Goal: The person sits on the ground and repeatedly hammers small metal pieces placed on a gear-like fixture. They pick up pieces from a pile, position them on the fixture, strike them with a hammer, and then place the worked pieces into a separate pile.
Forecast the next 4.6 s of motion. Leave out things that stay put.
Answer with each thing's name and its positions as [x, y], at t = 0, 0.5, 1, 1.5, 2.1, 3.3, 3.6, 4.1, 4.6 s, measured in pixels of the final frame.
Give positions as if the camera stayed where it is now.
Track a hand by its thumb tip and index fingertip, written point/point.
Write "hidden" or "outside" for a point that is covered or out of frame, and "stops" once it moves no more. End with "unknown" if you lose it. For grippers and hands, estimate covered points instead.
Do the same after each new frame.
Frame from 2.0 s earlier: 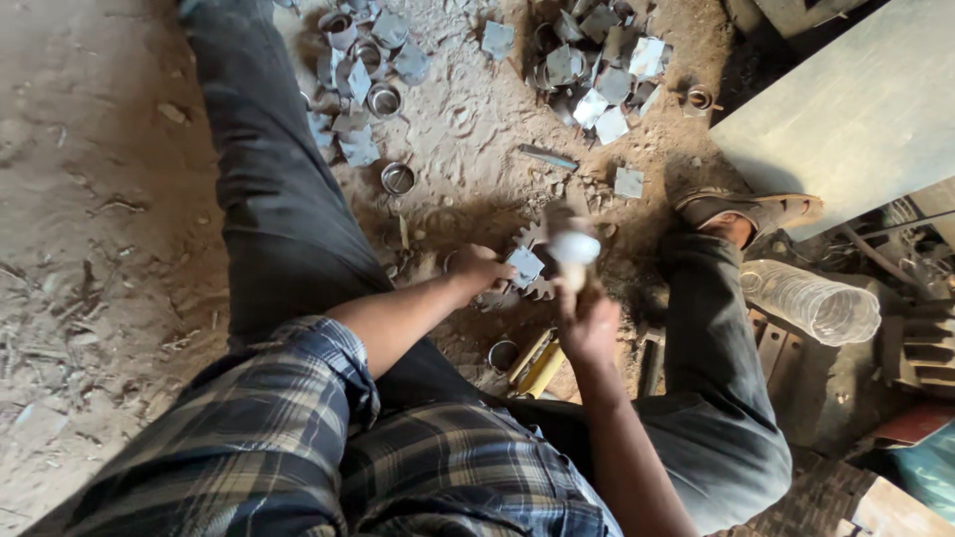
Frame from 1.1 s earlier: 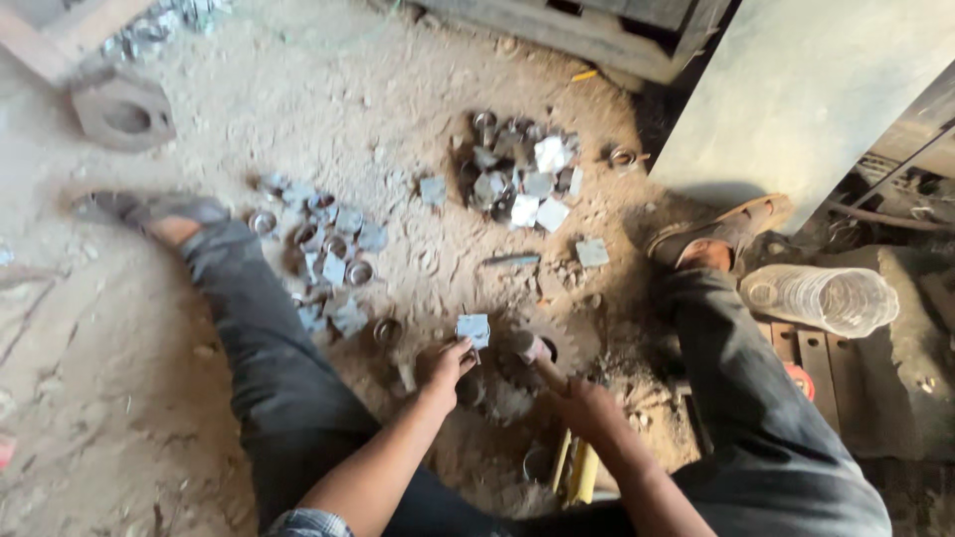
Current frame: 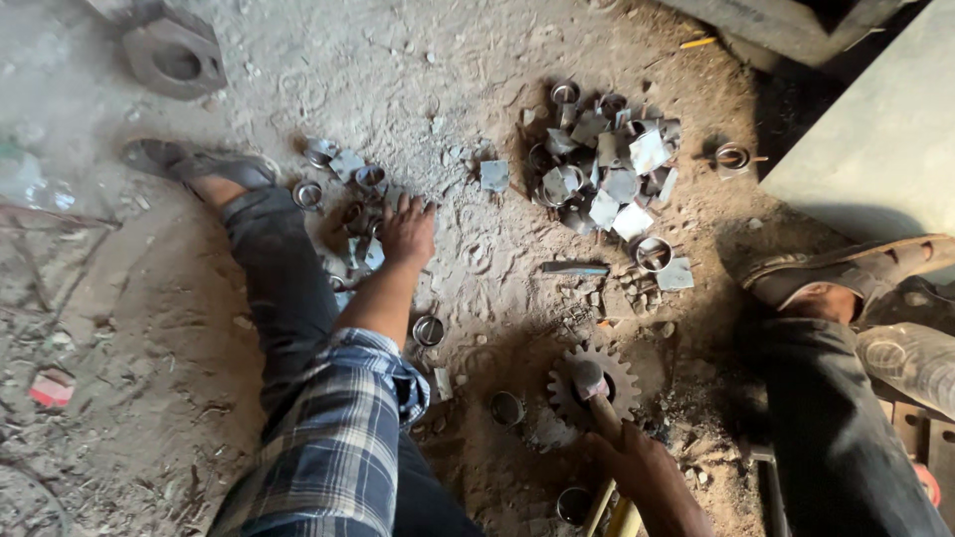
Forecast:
hammer with wooden handle: [601, 410] [603, 399] [604, 388] [616, 394] [626, 398] [595, 417] [609, 417] [610, 409] [591, 412]
metal ring with square plate: [423, 213] [425, 209] [447, 280] [555, 372] [569, 374] [557, 373] [563, 374] [559, 380] [564, 393]
left hand: [423, 227]/[430, 201] [428, 221]/[424, 187] [445, 255]/[438, 249] [561, 383]/[552, 357] [567, 385]/[557, 373] [553, 383]/[549, 385] [558, 385]/[556, 379] [555, 392]/[542, 372] [556, 386]/[549, 367]
right hand: [594, 440]/[616, 445] [594, 428]/[615, 436] [598, 415]/[606, 432] [606, 409]/[610, 433] [610, 413]/[619, 429] [599, 438]/[607, 459] [596, 431]/[617, 440] [602, 426]/[619, 450] [584, 430]/[610, 446]

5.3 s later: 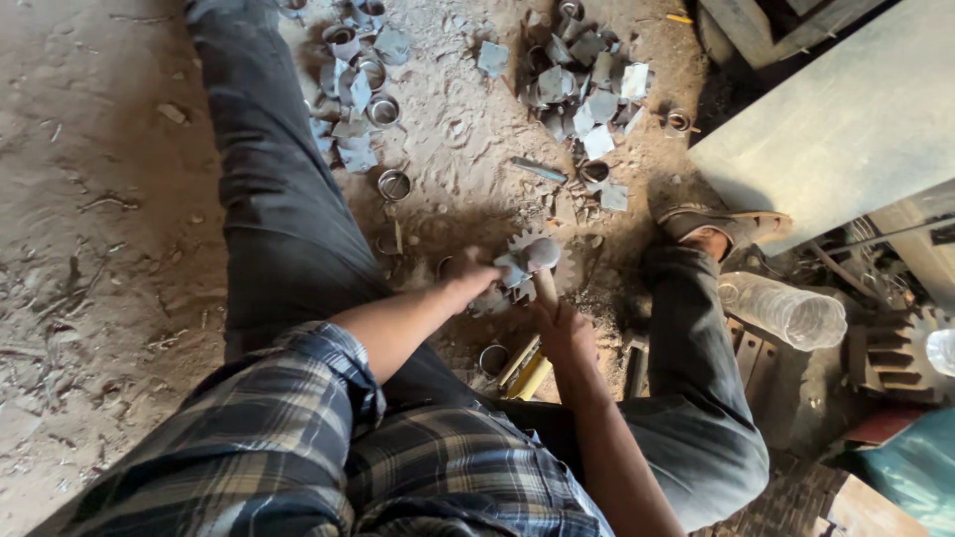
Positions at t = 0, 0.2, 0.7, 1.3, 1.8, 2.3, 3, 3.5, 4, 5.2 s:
left hand: [506, 275]/[495, 272] [506, 275]/[503, 283] [500, 263]/[498, 264] [501, 271]/[499, 269] [500, 268]/[498, 263] [500, 272]/[494, 271] [493, 264]/[494, 265] [490, 271]/[488, 258] [501, 271]/[498, 270] [498, 268]/[481, 240]
right hand: [537, 306]/[547, 314] [536, 302]/[541, 317] [546, 289]/[546, 305] [541, 293]/[541, 320] [547, 296]/[547, 312] [548, 291]/[543, 318] [543, 290]/[545, 313] [529, 301]/[542, 323] [544, 292]/[549, 319] [536, 294]/[545, 311]

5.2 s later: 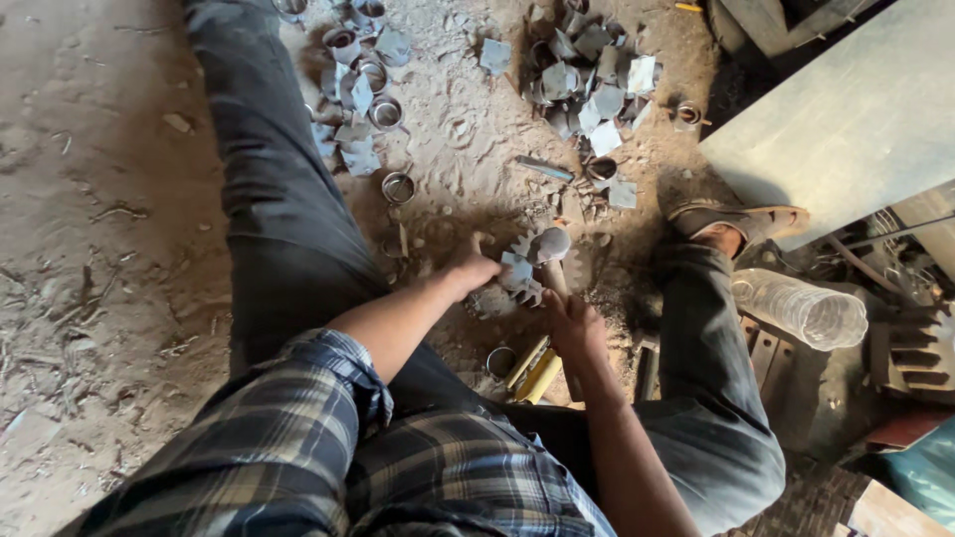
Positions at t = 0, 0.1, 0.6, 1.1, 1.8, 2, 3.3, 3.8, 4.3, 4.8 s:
hammer with wooden handle: [554, 274] [553, 271] [567, 269] [549, 280] [546, 271] [556, 273] [547, 276] [535, 282] [523, 276] [524, 286]
metal ring with square plate: [515, 272] [516, 268] [520, 265] [514, 266] [512, 264] [514, 262] [506, 272] [508, 274] [502, 201] [717, 88]
left hand: [506, 267]/[489, 239] [508, 269]/[496, 257] [507, 264]/[506, 268] [507, 264]/[501, 255] [503, 271]/[492, 265] [502, 272]/[499, 276] [505, 272]/[501, 269] [490, 279]/[490, 273] [411, 219]/[414, 218] [529, 76]/[511, 67]
right hand: [544, 294]/[554, 310] [548, 292]/[555, 310] [564, 285]/[559, 303] [544, 294]/[550, 319] [544, 286]/[546, 315] [550, 285]/[546, 316] [545, 289]/[550, 318] [530, 300]/[542, 314] [517, 299]/[526, 314] [514, 306]/[518, 325]

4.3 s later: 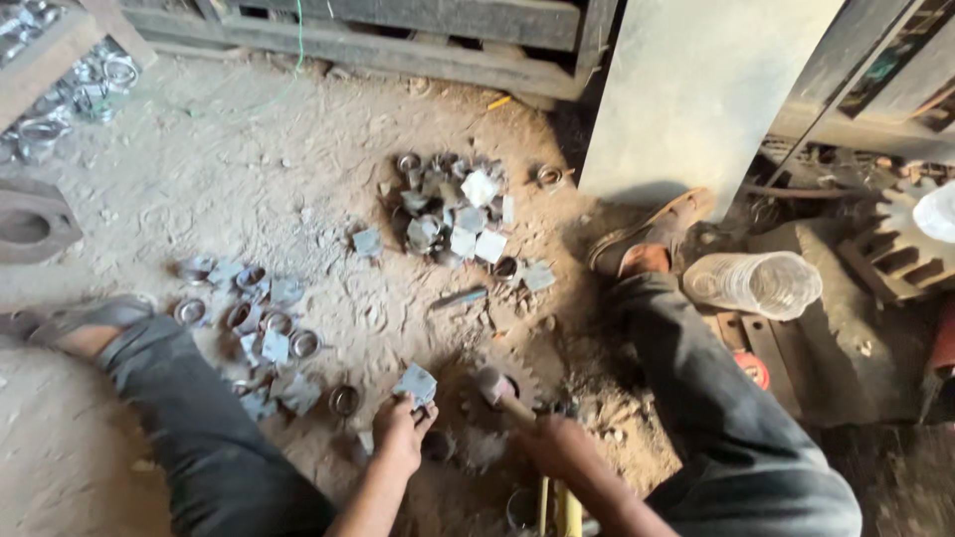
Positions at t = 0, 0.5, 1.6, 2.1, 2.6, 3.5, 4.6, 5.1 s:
hammer with wooden handle: [515, 409] [523, 416] [513, 441] [505, 440] [500, 441] [494, 439] [507, 422] [523, 407]
metal ring with square plate: [415, 386] [500, 231] stops
metal ring with square plate: [345, 401] hidden [348, 399] [344, 376] [392, 341] [395, 382] [437, 366] [457, 357]
left hand: [409, 395]/[414, 392] [446, 237]/[433, 235] [355, 418]/[324, 393] [350, 383]/[311, 362] [366, 343]/[377, 334] [385, 380]/[378, 363] [420, 374]/[414, 355] [436, 368]/[432, 347]
right hand: [516, 435]/[538, 443] [519, 443]/[538, 456] [509, 469]/[526, 494] [502, 473]/[521, 488] [496, 471]/[516, 483] [489, 469]/[509, 477] [503, 451]/[514, 471] [523, 442]/[536, 460]

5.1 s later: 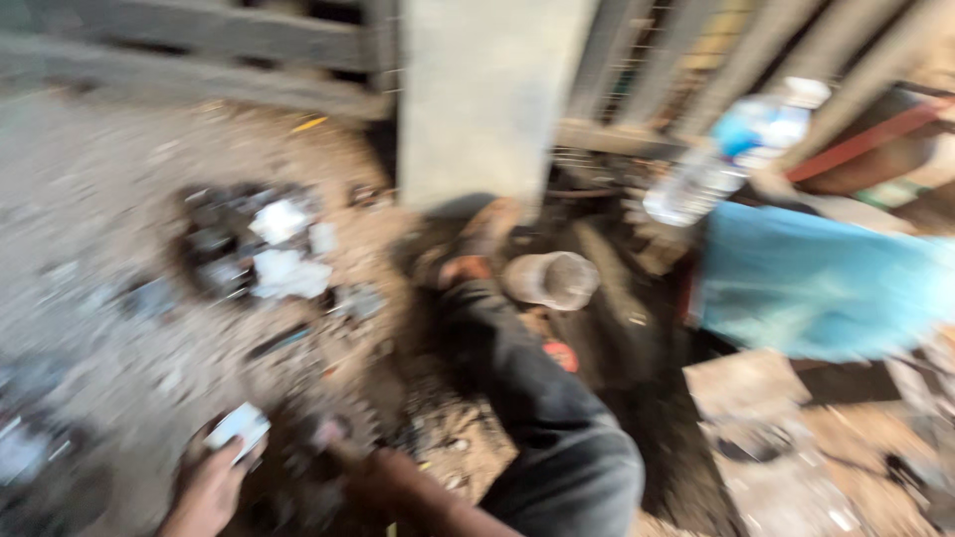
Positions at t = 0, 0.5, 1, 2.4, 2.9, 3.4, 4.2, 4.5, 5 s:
hammer with wooden handle: [343, 449] [359, 424] [374, 399] [370, 404] [357, 431] [353, 427] [367, 420] [360, 417] [359, 422]
metal ring with square plate: [239, 431] [267, 421] [294, 411] [315, 435] [325, 434] [326, 427] [329, 427] [333, 422] [346, 421]

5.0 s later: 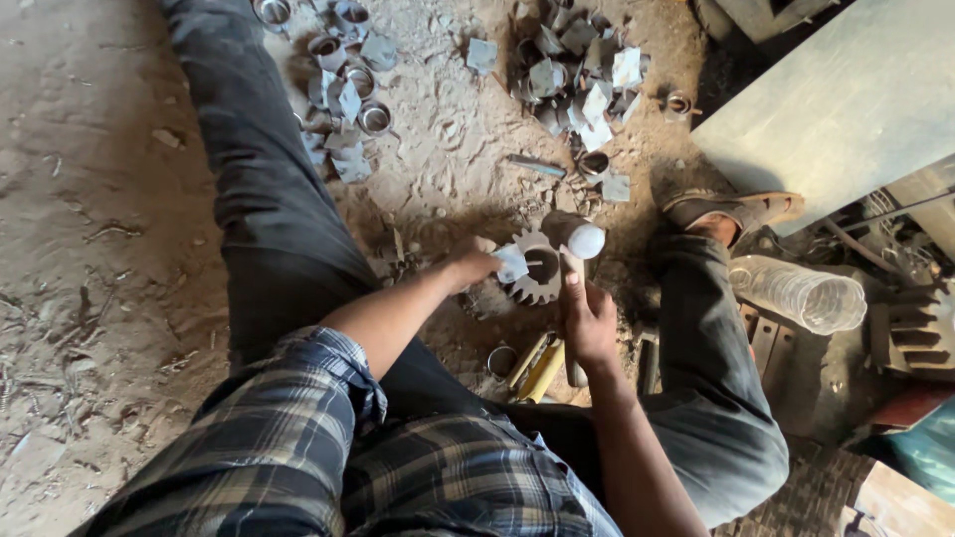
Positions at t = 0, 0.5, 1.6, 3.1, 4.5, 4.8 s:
hammer with wooden handle: [575, 273] [558, 273] [544, 275] [548, 277] [580, 266] [543, 273]
right hand: [570, 274]/[559, 305] [560, 282]/[552, 310] [543, 281]/[542, 320] [547, 289]/[548, 322] [578, 275]/[566, 308] [540, 284]/[540, 316]

